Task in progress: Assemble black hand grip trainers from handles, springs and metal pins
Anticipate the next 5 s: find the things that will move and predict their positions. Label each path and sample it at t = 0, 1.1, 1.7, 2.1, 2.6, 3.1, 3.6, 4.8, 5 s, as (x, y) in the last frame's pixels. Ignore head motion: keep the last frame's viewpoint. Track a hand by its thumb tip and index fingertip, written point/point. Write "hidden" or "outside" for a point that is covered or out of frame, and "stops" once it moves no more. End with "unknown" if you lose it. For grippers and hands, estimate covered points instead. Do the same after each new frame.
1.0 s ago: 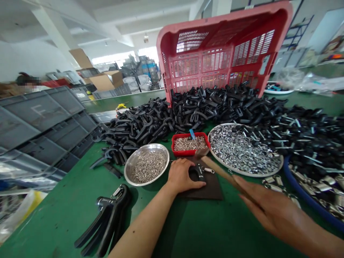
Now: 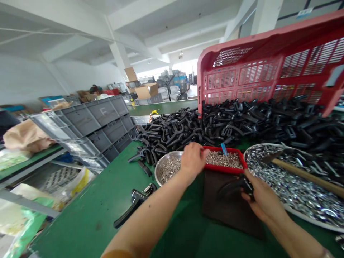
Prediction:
black hand grip with spring: (238, 186) (251, 187) (245, 191) (244, 194) (242, 198) (231, 193) (233, 196) (234, 199) (235, 199)
black curved mating handle: hidden (227, 167) (228, 179) (228, 180) (231, 184) hidden hidden hidden hidden
left hand: (206, 152)/(201, 149) (231, 166)/(234, 173) (231, 174)/(235, 180) (232, 176)/(233, 188) (253, 198)/(235, 181) (247, 212)/(224, 176) (243, 195)/(226, 169) (230, 186)/(228, 186) (230, 187)/(229, 187)
right hand: (242, 170)/(243, 176) (249, 178)/(242, 175) (241, 182)/(241, 184) (239, 184)/(241, 190) (238, 182)/(240, 191) (243, 165)/(242, 170) (233, 159)/(233, 159) (255, 186)/(250, 187) (252, 187)/(246, 188)

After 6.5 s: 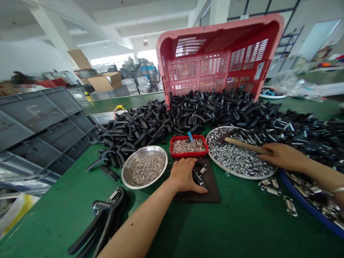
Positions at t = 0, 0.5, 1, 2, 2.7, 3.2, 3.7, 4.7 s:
wooden-handled hammer: (263, 151) (254, 179) (266, 159) (258, 160) stops
black hand grip with spring: (199, 176) (199, 179) (200, 178) (194, 177) (193, 176) (193, 176) (193, 176) (192, 187)
blue-handled awl: (191, 138) (191, 138) (191, 138) (191, 138) (207, 148) (209, 156) (210, 148) (194, 137)
left hand: (207, 193)/(198, 160) (207, 194)/(198, 160) (204, 192)/(195, 169) (191, 166)/(184, 158) (189, 164)/(184, 158) (188, 164)/(184, 158) (189, 164)/(185, 157) (149, 158)/(150, 159)
right hand: (260, 154)/(263, 153) (258, 185)/(246, 170) (247, 163)/(238, 153) (200, 154)/(199, 154) (201, 149)/(202, 147) (200, 160)/(203, 158) (202, 147)/(204, 147) (154, 162)/(155, 158)

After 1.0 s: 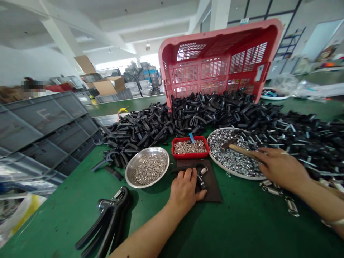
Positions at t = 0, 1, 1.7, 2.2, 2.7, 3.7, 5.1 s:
black hand grip with spring: (200, 178) (194, 178) (194, 176) (193, 176) (194, 177) (193, 187) (193, 177)
blue-handled awl: (192, 139) (192, 139) (206, 149) (209, 157) (211, 149) (195, 139) (195, 139)
left hand: (204, 191)/(195, 169) (192, 166)/(185, 158) (189, 165)/(185, 159) (189, 164)/(185, 159) (190, 165)/(186, 158) (151, 159)/(152, 160) (187, 164)/(184, 165)
right hand: (246, 163)/(237, 153) (200, 155)/(199, 155) (200, 149)/(202, 148) (200, 160)/(203, 158) (201, 148)/(204, 148) (155, 163)/(157, 159) (205, 164)/(204, 166)

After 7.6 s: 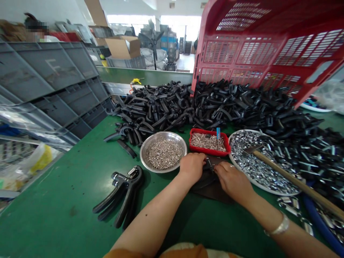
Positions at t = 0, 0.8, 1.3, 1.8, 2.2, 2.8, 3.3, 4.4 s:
black hand grip with spring: (206, 175) (206, 175) (208, 176) (208, 176) (209, 175) (208, 176) (212, 177) (216, 177)
left hand: (205, 162)/(204, 160) (204, 161)/(203, 162) (207, 164)/(204, 162) (208, 164)/(204, 162) (207, 164)/(203, 162) (207, 163)/(203, 162) (213, 167)/(210, 166) (215, 170)/(213, 170)
right hand: (219, 172)/(216, 172) (213, 167)/(215, 172) (215, 170)/(214, 171) (215, 168)/(213, 170) (215, 171)/(215, 172) (216, 171)/(214, 171) (224, 184)/(214, 173) (229, 189)/(217, 174)

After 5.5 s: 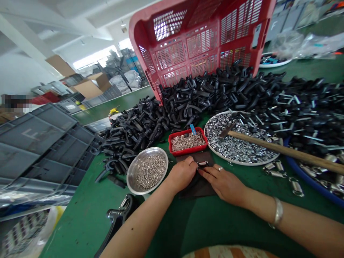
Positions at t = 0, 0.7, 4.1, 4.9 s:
wooden-handled hammer: (277, 148) (277, 148) (272, 142) hidden
black hand grip with spring: (198, 173) (198, 175) (119, 211) (119, 211)
left hand: (195, 168)/(195, 168) (194, 169)/(197, 168) (169, 191)/(165, 178) (216, 168)/(219, 167)
right hand: (212, 180)/(199, 170) (222, 171)/(212, 160) (255, 135)/(251, 132) (222, 102)/(225, 99)

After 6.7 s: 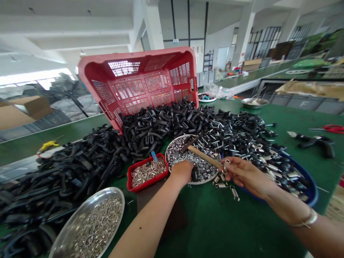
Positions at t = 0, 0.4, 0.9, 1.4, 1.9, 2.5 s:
black plastic grip handle: (194, 173) (191, 169) (173, 194) (169, 202) (168, 205) (171, 207)
metal coil spring: (224, 170) (215, 171) (184, 180) (173, 187) (172, 189) (167, 182)
left hand: (188, 172)/(191, 171) (189, 172)/(190, 168) (177, 179)/(175, 179) (169, 185)/(171, 187) (167, 185)/(170, 188) (175, 192)/(176, 194)
right hand: (226, 166)/(222, 163) (213, 169)/(212, 165) (182, 178)/(183, 179) (174, 180)/(176, 183) (173, 182)/(176, 185) (164, 186)/(166, 181)

